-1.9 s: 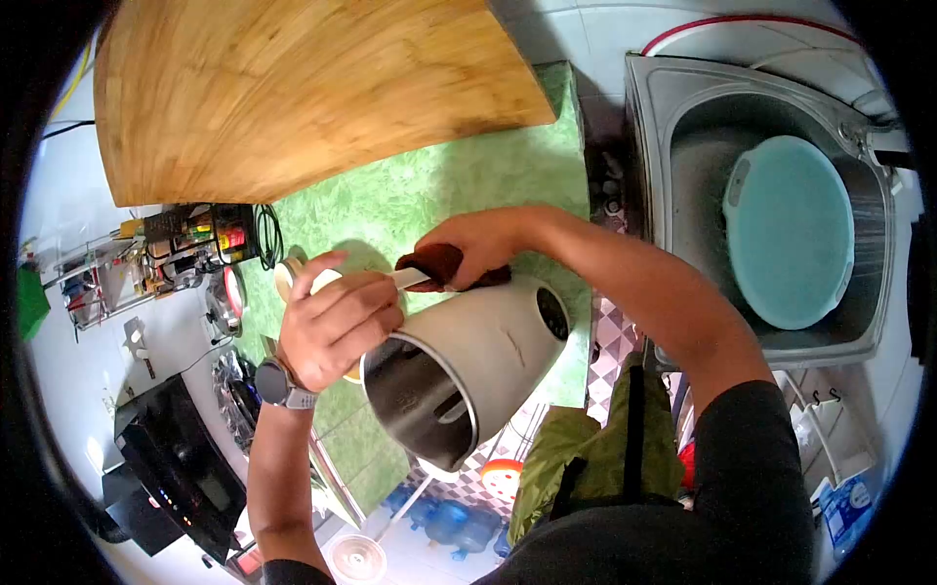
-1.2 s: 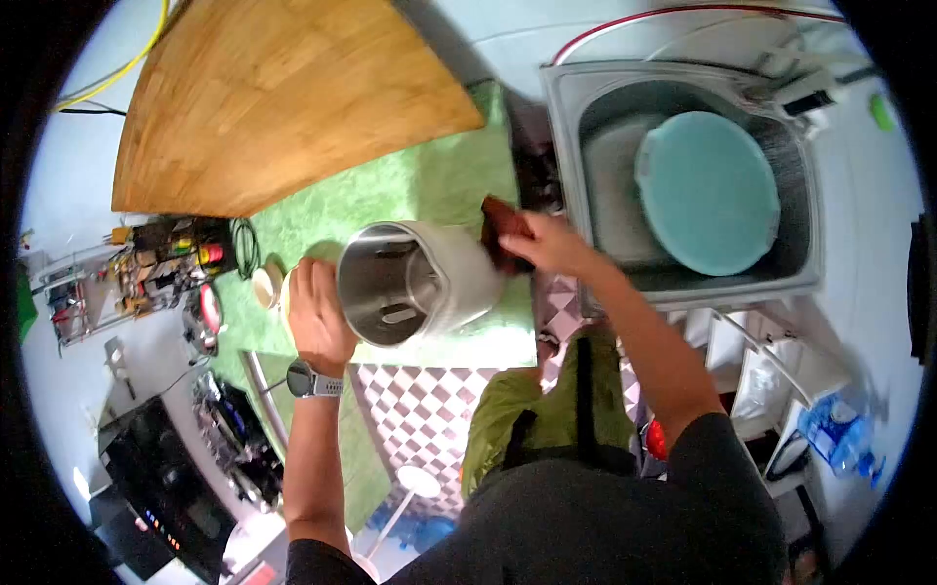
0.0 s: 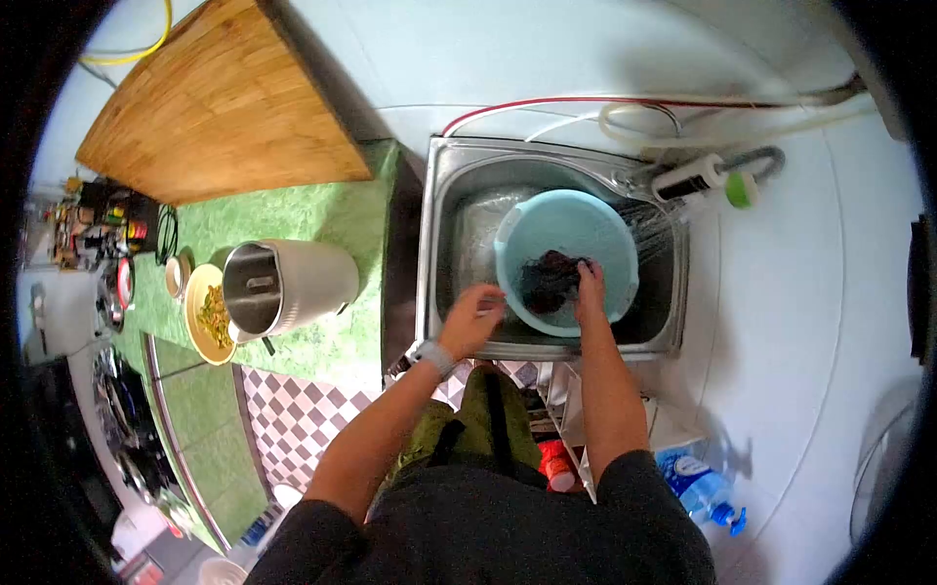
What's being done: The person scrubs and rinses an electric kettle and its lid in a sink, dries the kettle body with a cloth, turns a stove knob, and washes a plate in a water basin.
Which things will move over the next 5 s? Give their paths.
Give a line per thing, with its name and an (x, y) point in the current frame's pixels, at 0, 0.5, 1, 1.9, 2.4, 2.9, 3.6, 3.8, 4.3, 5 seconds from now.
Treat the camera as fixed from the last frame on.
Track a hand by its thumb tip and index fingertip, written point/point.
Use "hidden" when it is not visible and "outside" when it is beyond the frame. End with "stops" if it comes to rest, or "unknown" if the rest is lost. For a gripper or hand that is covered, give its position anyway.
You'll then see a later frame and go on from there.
dark brown cleaning cloth: (552, 281) (550, 286) (554, 281) (555, 278) (558, 278) (555, 290) (555, 283) (568, 282) (584, 284) hidden
left hand: (498, 312)/(502, 295) (547, 251)/(556, 259) (541, 286)/(537, 285) (559, 282)/(565, 284) (557, 272)/(562, 278) (545, 289)/(559, 294) (534, 307)/(541, 305) (485, 335)/(490, 326) (263, 416)/(268, 417) (184, 293)/(193, 297)
right hand: (573, 267)/(583, 260) (561, 268)/(543, 261) (574, 260)/(584, 263) (572, 258)/(583, 260) (555, 267)/(559, 262) (572, 265)/(571, 262) (565, 262)/(553, 263) (567, 261)/(554, 263) (570, 277)/(576, 274) (505, 301)/(498, 308)

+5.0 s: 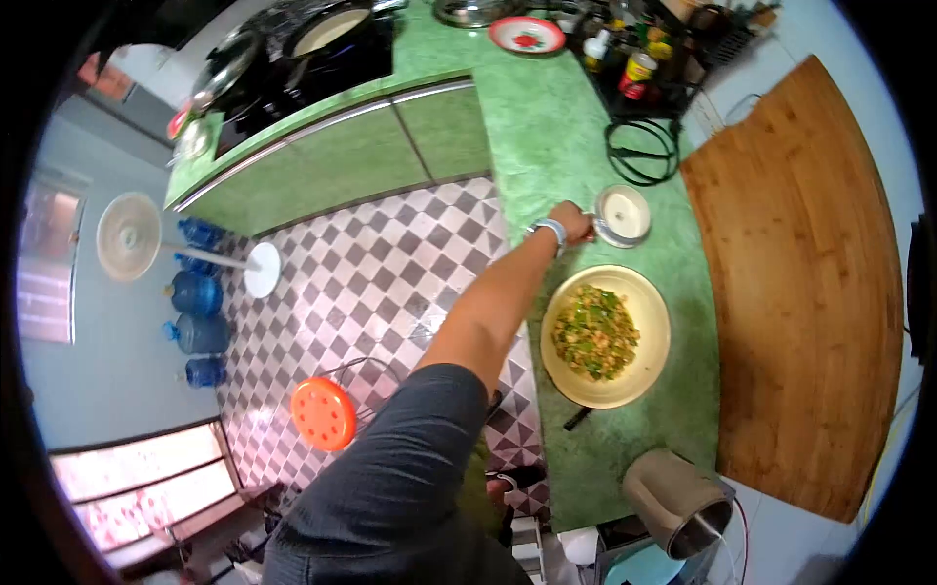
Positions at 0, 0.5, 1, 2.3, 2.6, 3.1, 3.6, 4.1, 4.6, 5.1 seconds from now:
dark brown cleaning cloth: hidden hidden hidden (626, 568) (649, 565) (638, 552) (651, 570) (634, 558) (653, 569) (646, 576)
round cream kettle lid: (621, 215) (451, 327) (542, 581) (643, 567) (654, 553) (649, 566) stops
left hand: (591, 218)/(585, 233) (424, 338)/(427, 345) (507, 572)/(506, 565) (641, 555)/(643, 546) (639, 551)/(643, 542) (641, 558)/(649, 551) (645, 560)/(653, 553) (638, 561)/(649, 558) (650, 564)/(661, 559) (661, 558)/(659, 551)
right hand: (633, 572)/(632, 575) (623, 486)/(617, 489) (661, 539)/(649, 531) (632, 573)/(631, 573) (646, 570)/(653, 562) (636, 556)/(640, 552) (644, 570)/(652, 572) (649, 563)/(644, 556) (653, 568)/(653, 570) (641, 580)/(649, 576)

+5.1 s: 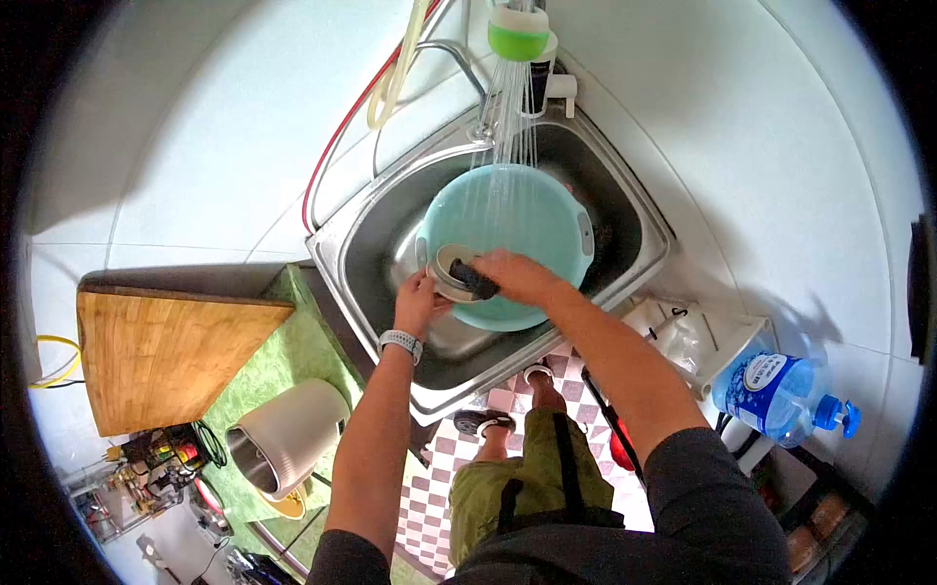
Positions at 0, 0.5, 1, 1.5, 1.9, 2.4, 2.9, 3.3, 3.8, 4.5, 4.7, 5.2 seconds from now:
dark brown cleaning cloth: (473, 278) (498, 270) (503, 252) (480, 249) (496, 258) (505, 249) (519, 245) (521, 240) (516, 250) hidden hidden hidden
round cream kettle lid: (455, 273) (464, 270) (464, 263) (463, 271) (466, 265) (478, 270) (465, 254) (471, 254) (486, 256) (508, 217) (503, 218) (509, 230)
left hand: (433, 276)/(438, 269) (460, 291)/(441, 268) (457, 285)/(443, 257) (457, 289)/(443, 266) (464, 280)/(449, 266) (464, 263)/(454, 268) (454, 264)/(453, 256) (467, 266)/(446, 246) (479, 268)/(454, 251) (466, 230)/(471, 247) (477, 237)/(466, 227) (479, 232)/(472, 216)
right hand: (483, 282)/(471, 272) (524, 270)/(511, 250) (505, 267)/(506, 238) (486, 261)/(498, 239) (492, 263)/(511, 252) (499, 259)/(523, 256) (525, 252)/(546, 255) (513, 240)/(531, 217) (512, 254)/(521, 234) (507, 237)/(518, 223) (504, 224)/(508, 223) (522, 263)/(515, 236)

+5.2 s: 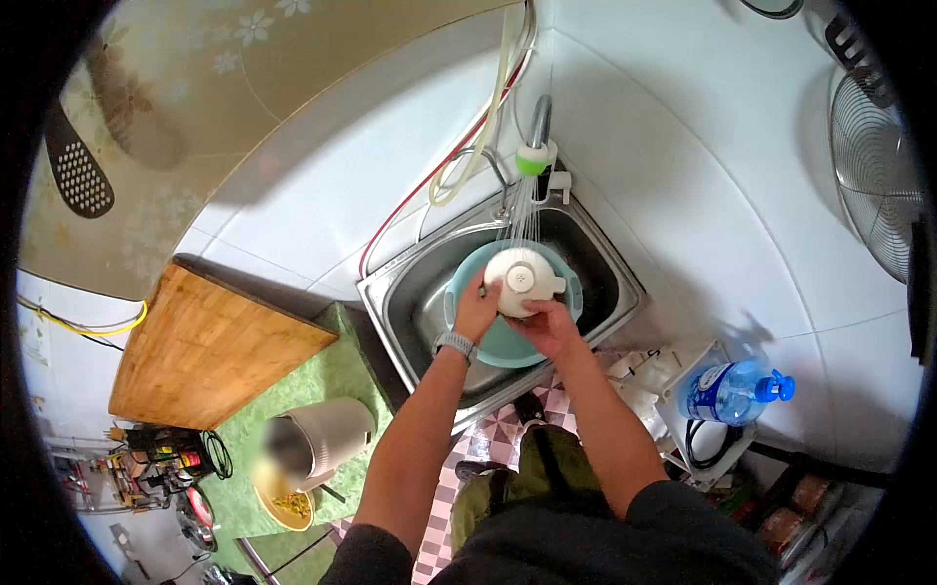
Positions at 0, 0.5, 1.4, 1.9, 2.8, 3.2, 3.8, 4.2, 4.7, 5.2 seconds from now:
round cream kettle lid: (520, 281) (513, 278) (528, 282) (533, 260) (518, 264) (520, 261) (514, 272) (511, 266) (496, 286) (505, 313)
left hand: (500, 280)/(495, 271) (483, 267)/(503, 277) (470, 322)/(469, 310) (532, 280)/(524, 251) (500, 273)/(487, 256) (504, 306)/(489, 280) (459, 378)/(460, 362) (432, 402)/(433, 386) (413, 436)/(415, 423) (404, 467)/(402, 453)
right hand: (528, 302)/(523, 287) (530, 294)/(525, 269) (540, 279)/(543, 263) (525, 279)/(518, 272) (568, 260)/(550, 253) (538, 262)/(524, 257) (527, 274)/(529, 258) (527, 280)/(521, 250) (517, 287)/(509, 262) (502, 300)/(513, 288)

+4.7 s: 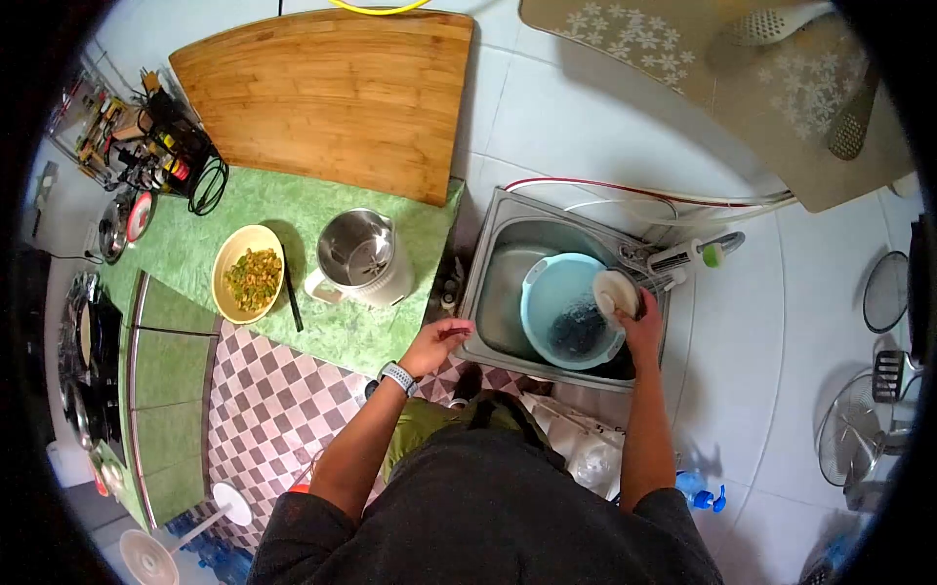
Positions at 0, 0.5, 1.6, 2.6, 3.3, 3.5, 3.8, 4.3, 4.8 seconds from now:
round cream kettle lid: (615, 295) (586, 315) (567, 308) (492, 325) (545, 311) (556, 318) (622, 297) (559, 311) (481, 348)
left hand: (462, 337)/(470, 328) (423, 353)/(431, 341) (458, 340)/(465, 331) (475, 328)/(472, 319) (531, 314)/(524, 300) (532, 322)/(526, 307) (431, 364)/(441, 353) (318, 382)/(327, 371) (245, 430)/(248, 423)
right hand: (627, 309)/(638, 290) (597, 306)/(604, 305) (585, 309)/(576, 306) (667, 286)/(664, 287) (614, 302)/(602, 287) (577, 311)/(575, 292) (627, 303)/(623, 289) (574, 287)/(581, 290) (498, 328)/(492, 322)

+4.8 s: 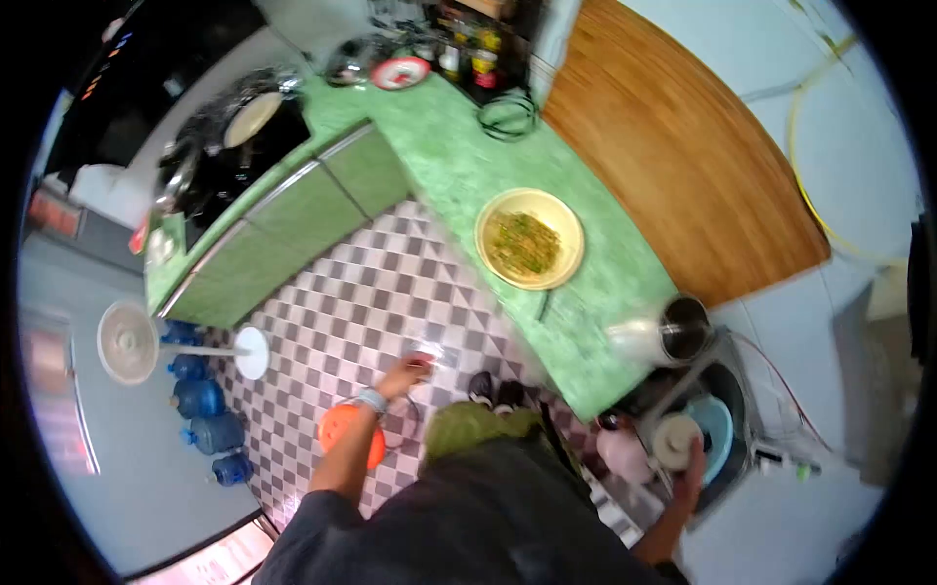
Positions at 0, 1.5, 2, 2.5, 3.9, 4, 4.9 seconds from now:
round cream kettle lid: (676, 442) (472, 147) (477, 155) stops
left hand: (427, 368)/(431, 362) (262, 405)/(263, 401) (262, 375)/(264, 372) (231, 387)/(234, 386) (248, 399)/(252, 397) (249, 397)/(254, 396) (261, 388)/(266, 386)
right hand: (702, 439)/(692, 430) (457, 162)/(458, 151) (239, 209)/(239, 207) (239, 176)/(241, 174) (237, 177)/(236, 176) stops

